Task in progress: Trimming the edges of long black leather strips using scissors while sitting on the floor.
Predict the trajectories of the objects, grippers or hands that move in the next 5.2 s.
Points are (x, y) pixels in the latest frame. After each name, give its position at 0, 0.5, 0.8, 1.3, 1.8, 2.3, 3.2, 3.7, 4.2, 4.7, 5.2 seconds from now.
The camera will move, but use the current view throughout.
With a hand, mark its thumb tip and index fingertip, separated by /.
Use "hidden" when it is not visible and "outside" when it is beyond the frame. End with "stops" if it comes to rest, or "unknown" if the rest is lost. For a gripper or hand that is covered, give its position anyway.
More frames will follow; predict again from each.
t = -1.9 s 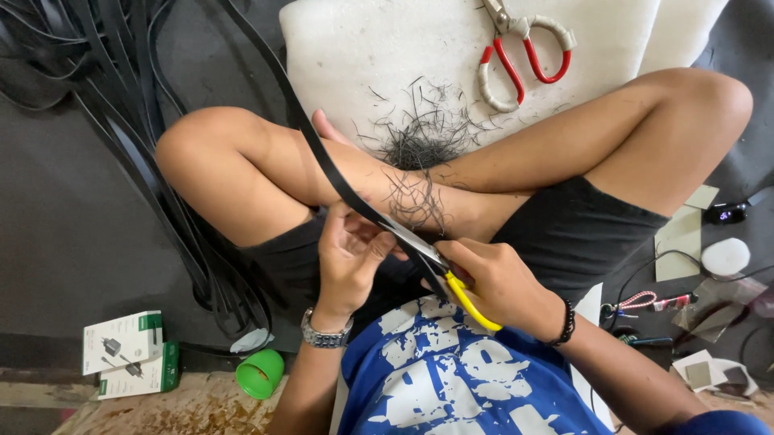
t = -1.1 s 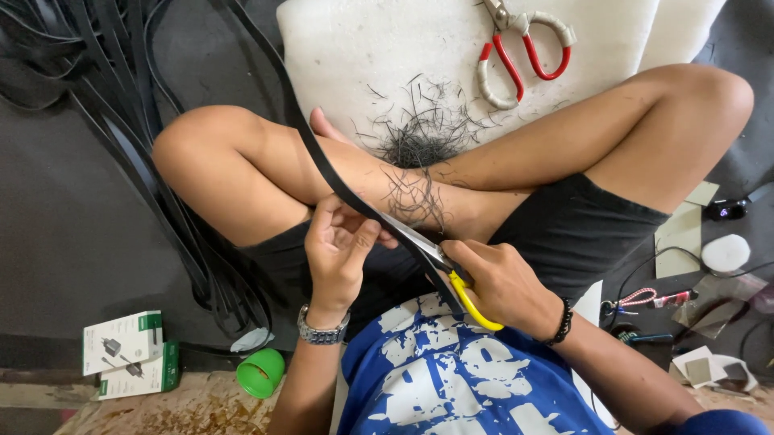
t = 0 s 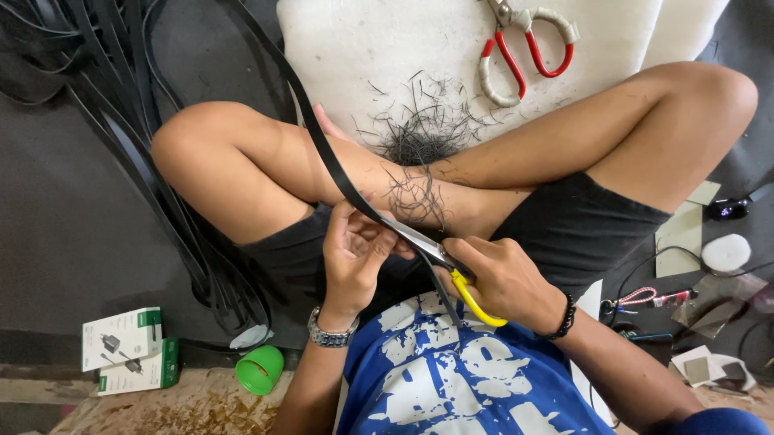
yellow-handled scissors: (449, 266) (450, 270) (447, 267) (448, 263) (450, 261) (462, 266) (450, 258) (449, 257) (449, 254) (463, 247) (494, 235)
left hand: (391, 231)/(372, 194) (374, 220)/(356, 185) (380, 223)/(361, 190) (392, 227)/(375, 195) (402, 232)/(389, 196) (373, 216)/(364, 181) (382, 218)/(358, 181) (386, 224)/(361, 184) (393, 230)/(370, 185) (396, 227)/(366, 177) (362, 201)/(335, 154)
right hand: (442, 272)/(440, 251) (441, 277)/(437, 254) (443, 273)/(438, 251) (443, 268)/(437, 246) (446, 264)/(441, 247) (445, 271)/(445, 265) (442, 264)/(442, 245) (442, 263)/(440, 243) (439, 259)/(439, 241) (442, 257)/(437, 249) (467, 246)/(468, 243)

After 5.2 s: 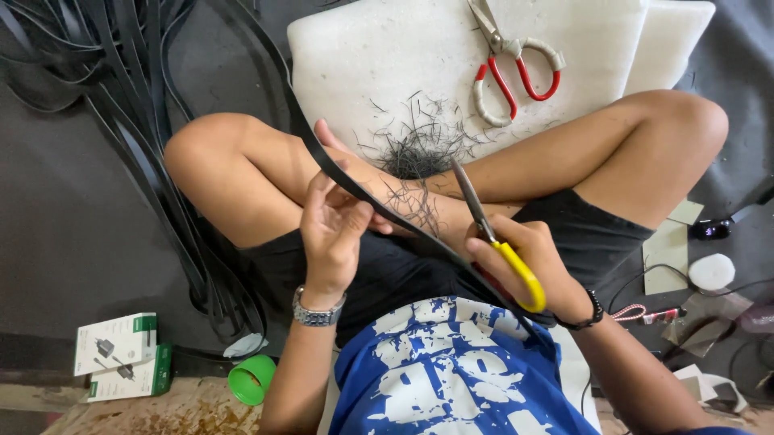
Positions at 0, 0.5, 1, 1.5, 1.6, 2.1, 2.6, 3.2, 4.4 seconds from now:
yellow-handled scissors: (493, 239) (455, 257) (452, 258) (467, 251) (458, 261) (456, 258) (448, 259) (449, 258) (461, 263)
long black leather strip: (369, 199) (368, 204) (370, 209) (377, 214) (383, 215) (367, 212) stops
left hand: (367, 204)/(343, 158) (390, 220)/(365, 183) (392, 227)/(370, 187) (401, 234)/(377, 188) (405, 235)/(381, 185) (375, 217)/(345, 173) (386, 223)/(353, 180) (396, 231)/(366, 186) (367, 210)/(359, 179)
right hand: (468, 250)/(468, 247) (449, 262)/(449, 244) (443, 263)/(444, 244) (449, 256)/(445, 255) (439, 268)/(438, 268) (440, 263)/(444, 248) (442, 265)/(439, 247) (442, 264)/(441, 247) (435, 266)/(438, 267)

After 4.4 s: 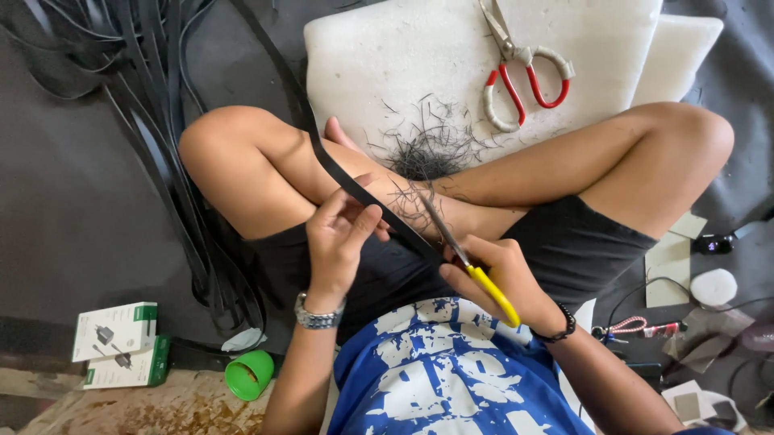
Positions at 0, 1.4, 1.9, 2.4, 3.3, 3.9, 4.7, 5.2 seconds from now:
yellow-handled scissors: (467, 263) (457, 259) (456, 260) (450, 261) stops
left hand: (376, 208)/(369, 177) (402, 227)/(376, 180) (408, 235)/(383, 185) (391, 222)/(366, 179) (388, 223)/(361, 181) (376, 220)/(363, 179) (390, 225)/(371, 189) (399, 229)/(381, 193)
right hand: (441, 265)/(444, 267) (449, 263)/(450, 250) (446, 264)/(448, 251) (440, 269)/(439, 249) (442, 265)/(443, 252) (442, 267)/(441, 252) stops

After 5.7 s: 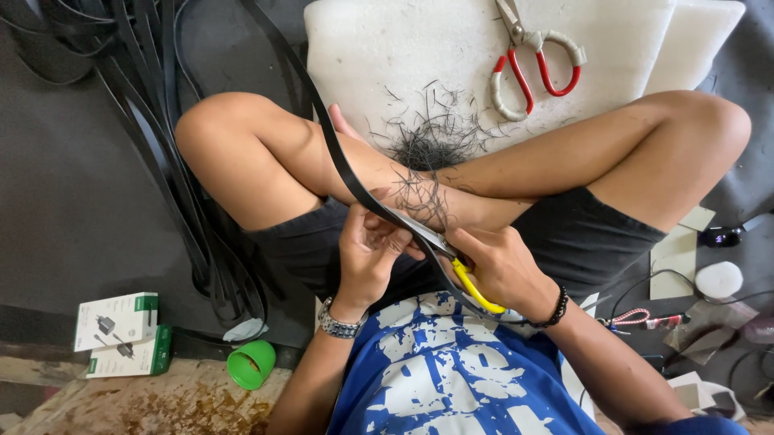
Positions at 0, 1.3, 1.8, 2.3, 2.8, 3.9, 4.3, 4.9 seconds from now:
long black leather strip: (380, 210) (370, 203) (373, 205) (364, 203) (366, 202) (377, 208) (370, 202) (378, 205)
left hand: (405, 229)/(385, 187) (390, 216)/(365, 177) (399, 226)/(374, 180) (370, 209)/(352, 178) (385, 212)/(366, 184) (393, 224)/(377, 185) (372, 207)/(363, 181) (393, 218)/(384, 198)

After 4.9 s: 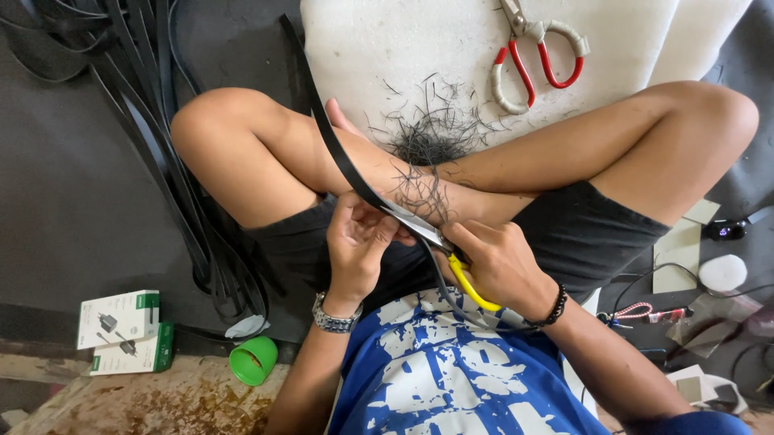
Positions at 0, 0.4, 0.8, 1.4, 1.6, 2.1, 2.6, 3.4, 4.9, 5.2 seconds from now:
left hand: (393, 216)/(384, 196) (393, 221)/(382, 188) (369, 200)/(364, 183) (380, 206)/(371, 195) (383, 207)/(374, 197) (384, 213)/(375, 196) (371, 214)/(369, 179) (369, 204)/(365, 194) (367, 201)/(362, 185) (372, 203)/(368, 192)

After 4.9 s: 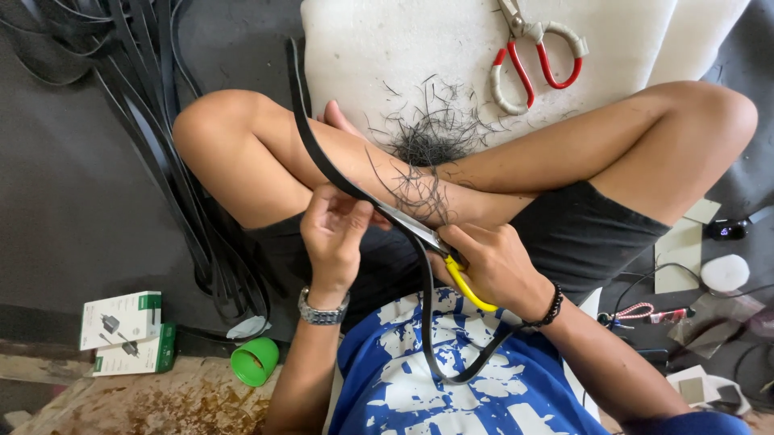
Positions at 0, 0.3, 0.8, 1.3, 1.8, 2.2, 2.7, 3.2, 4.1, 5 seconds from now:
yellow-handled scissors: (445, 254) (445, 251) (444, 250) (445, 248) (446, 249) (446, 249) (445, 255) (446, 249) (467, 237) (446, 244)
long black leather strip: (381, 210) (380, 211) (380, 212) (386, 212) (390, 214) (392, 215) (388, 220) (387, 215) (410, 222) (392, 208)
left hand: (366, 203)/(361, 186) (371, 204)/(367, 194) (377, 211)/(369, 197) (389, 215)/(380, 193) (396, 221)/(387, 195) (400, 224)/(387, 188) (357, 197)/(354, 177) (374, 207)/(369, 196) (394, 218)/(392, 201) (375, 201)/(361, 186)
right hand: (436, 256)/(437, 239) (440, 256)/(440, 241) (436, 256)/(437, 238) (440, 252)/(438, 235) (439, 253)/(437, 234) (439, 254)/(440, 238) (437, 256)/(435, 241) (437, 252)/(436, 234) (440, 240)/(441, 236) (434, 250)/(435, 224)

